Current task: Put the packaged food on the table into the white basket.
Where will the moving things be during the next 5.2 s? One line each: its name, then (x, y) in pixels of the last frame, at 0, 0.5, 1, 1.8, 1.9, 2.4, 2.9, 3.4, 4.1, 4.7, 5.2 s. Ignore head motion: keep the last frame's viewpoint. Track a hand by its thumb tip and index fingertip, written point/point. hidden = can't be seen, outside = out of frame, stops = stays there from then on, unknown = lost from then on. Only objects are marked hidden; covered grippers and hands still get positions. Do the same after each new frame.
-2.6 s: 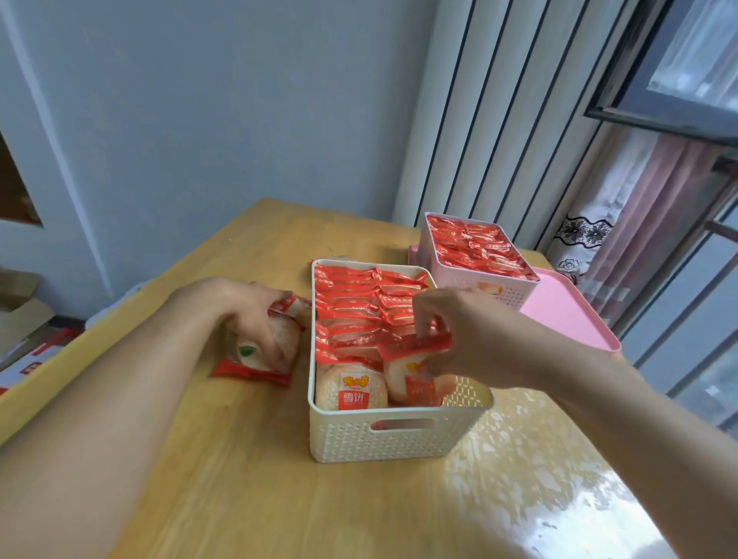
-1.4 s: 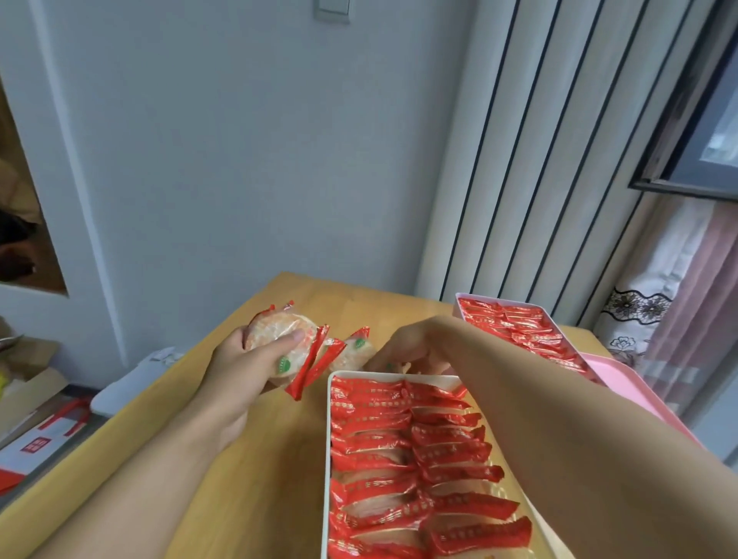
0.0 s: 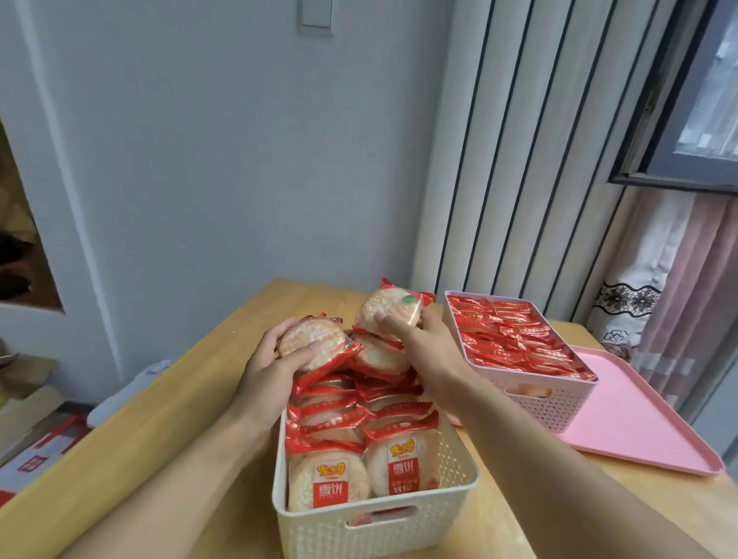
red-edged rice cracker packet: (314, 343) (313, 349) (312, 355) (312, 355) (312, 355) (312, 359) (356, 336) (419, 404) (427, 432) (405, 458) (408, 467)
red-edged rice cracker packet: (389, 310) (404, 306) (378, 352) (379, 377) (365, 465) (319, 495) (343, 499) stops
left hand: (319, 343)/(306, 317) (326, 338)/(289, 307) (289, 280)/(299, 313) (332, 293)/(327, 302) (319, 322)/(305, 310) (319, 357)/(291, 330) (358, 334)/(356, 326) (408, 414)/(389, 387) (348, 484)/(363, 348) (307, 469)/(355, 344) (301, 466)/(353, 349)
right hand: (376, 310)/(391, 305) (402, 290)/(408, 287) (369, 380)/(399, 355) (409, 369)/(394, 337) (390, 429)/(365, 397) (335, 477)/(342, 463) (365, 377)/(381, 306) (419, 340)/(425, 364) (421, 416)/(418, 371) (421, 449)/(409, 412) (396, 391)/(394, 313)

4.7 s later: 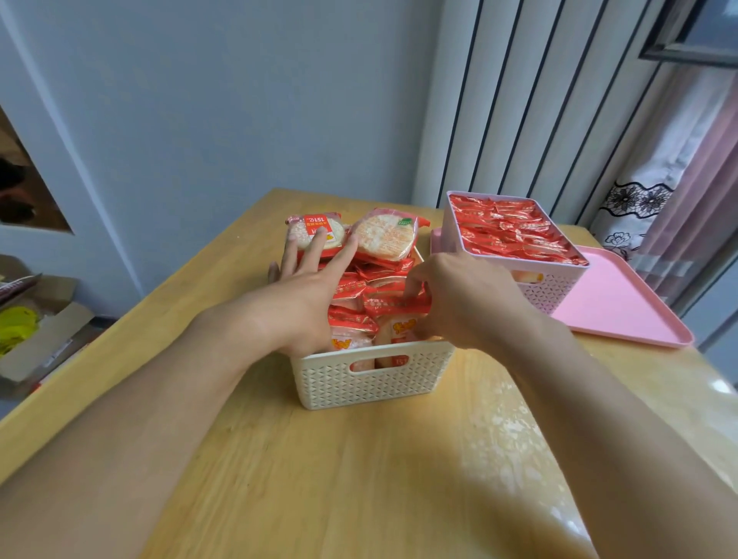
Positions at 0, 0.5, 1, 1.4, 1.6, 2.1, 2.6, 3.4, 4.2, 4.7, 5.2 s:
red-edged rice cracker packet: (316, 232) (316, 232) (316, 232) (316, 232) (316, 232) (316, 232) (316, 232) (317, 232) (379, 177) (418, 290) (404, 327)
red-edged rice cracker packet: (385, 235) (385, 235) (383, 230) (396, 209) (380, 239) (387, 226) (333, 336) (339, 340) stops
left hand: (316, 338)/(354, 230) (310, 336)/(353, 236) (339, 348)/(352, 227) (394, 226)/(352, 175) (374, 224)/(361, 192) (326, 227)/(319, 194) (308, 234)/(308, 216) (317, 258)/(309, 224) (371, 215)/(362, 202) (346, 261)/(362, 229) (395, 253)/(378, 245)
right hand: (416, 320)/(406, 291) (394, 272)/(393, 199) (404, 227)/(396, 209) (429, 184)/(413, 186) (409, 204)/(399, 199) (412, 241)/(402, 219) (349, 340)/(334, 322) (369, 294)/(347, 287) (398, 205)/(388, 214) (426, 277)/(408, 250) (406, 326)/(396, 286)

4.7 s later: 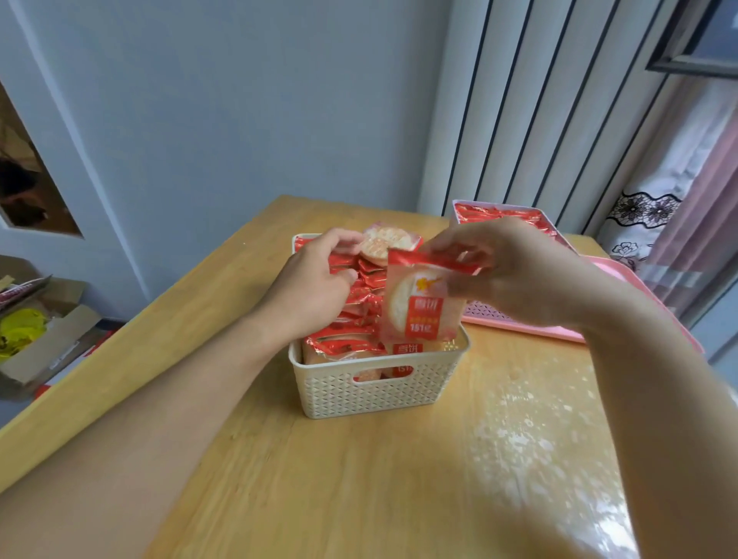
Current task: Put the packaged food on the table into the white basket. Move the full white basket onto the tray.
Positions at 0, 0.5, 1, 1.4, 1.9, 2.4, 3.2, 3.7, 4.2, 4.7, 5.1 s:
white perforated basket: (372, 343) (372, 343) (372, 343) (372, 343) (372, 343) (372, 343) (372, 343) (372, 343) (372, 343) (371, 336) (368, 302)
red-edged rice cracker packet: (423, 302) (408, 338) (404, 340) (410, 333) (413, 341) (413, 341) (413, 341) hidden hidden hidden hidden
red-edged rice cracker packet: (385, 243) (385, 243) (385, 243) (385, 243) (385, 246) (414, 226) (429, 274) (411, 340) (413, 340) (417, 339) hidden
left hand: (351, 270)/(367, 238) (400, 264)/(384, 255) (402, 263)/(389, 265) (416, 346)/(391, 253) (411, 332)/(380, 238) (408, 289)/(366, 233) (400, 303)/(381, 262) (376, 347)/(383, 277) (368, 361)/(372, 275) (346, 264)/(321, 231) (307, 264)/(335, 265)
right hand: (431, 288)/(414, 261) (411, 336)/(401, 296) (414, 324)/(395, 292) (406, 341)/(397, 296) (411, 273)/(396, 243) (441, 214)/(441, 220) (438, 274)/(444, 240) (405, 331)/(393, 325) (403, 305)/(388, 303) (417, 258)/(407, 250) (430, 270)/(421, 272)

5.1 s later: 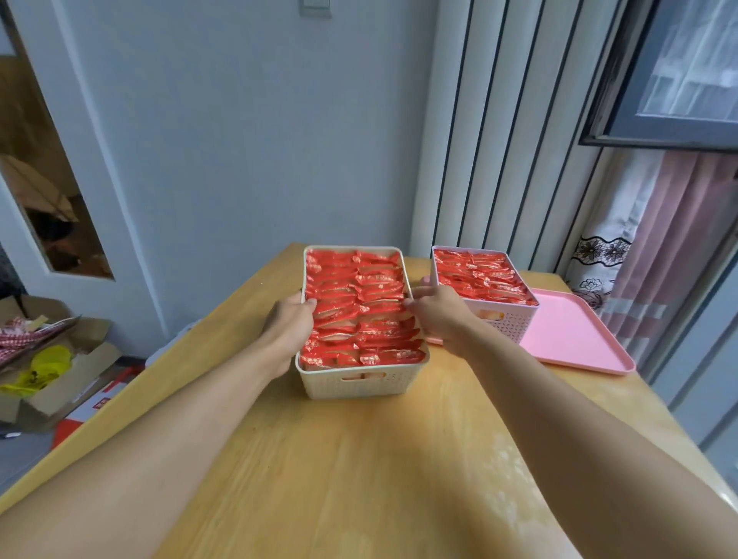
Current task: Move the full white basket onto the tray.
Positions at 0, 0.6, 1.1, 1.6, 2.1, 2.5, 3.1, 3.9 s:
white perforated basket: (359, 325) (363, 302) (365, 302) (354, 288) (571, 230) (591, 300) (564, 311) (566, 310)
left hand: (313, 297)/(334, 298) (336, 305)/(323, 276) (307, 300)/(312, 276) (288, 285)/(306, 297) (446, 284)/(427, 262) (448, 320)/(445, 298) (448, 340)/(405, 289) (445, 344)/(424, 315)
right hand: (405, 301)/(399, 303) (392, 253)/(411, 279) (385, 236)/(400, 248) (411, 289)/(400, 305) (639, 237)/(622, 252) (651, 296)/(643, 310) (630, 307)/(610, 331) (625, 307)/(601, 322)

